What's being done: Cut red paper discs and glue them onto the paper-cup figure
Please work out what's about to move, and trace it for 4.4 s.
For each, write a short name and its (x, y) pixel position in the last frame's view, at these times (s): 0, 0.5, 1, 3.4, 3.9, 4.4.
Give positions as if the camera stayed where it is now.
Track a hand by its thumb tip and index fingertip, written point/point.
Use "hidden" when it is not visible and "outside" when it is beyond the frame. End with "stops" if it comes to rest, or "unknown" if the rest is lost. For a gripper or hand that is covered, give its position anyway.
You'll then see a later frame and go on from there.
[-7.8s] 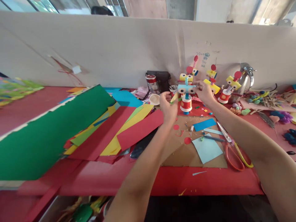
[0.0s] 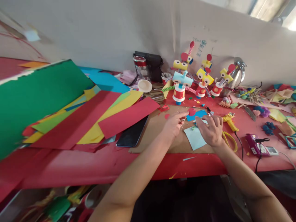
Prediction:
larger red paper disc: (192, 112) (174, 88) (191, 68) (182, 63) (183, 67) (183, 71)
left hand: (189, 112)/(184, 114) (180, 94)/(177, 85) (184, 76)/(182, 76) unknown
right hand: (200, 121)/(193, 119) (202, 98)/(200, 100) (192, 67)/(194, 69) (183, 64)/(184, 63) (192, 70)/(191, 67) (185, 84)/(186, 76)

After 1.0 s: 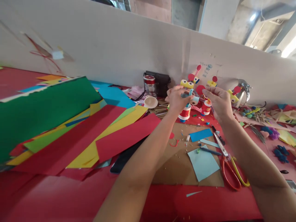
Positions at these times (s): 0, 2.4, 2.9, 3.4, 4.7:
larger red paper disc: (200, 91) (190, 84) (190, 88) (190, 91) (190, 85)
right hand: (201, 90)/(202, 92) (190, 85)/(192, 84) (200, 91)/(199, 89) (191, 103)/(193, 95) (191, 101)/(192, 96)

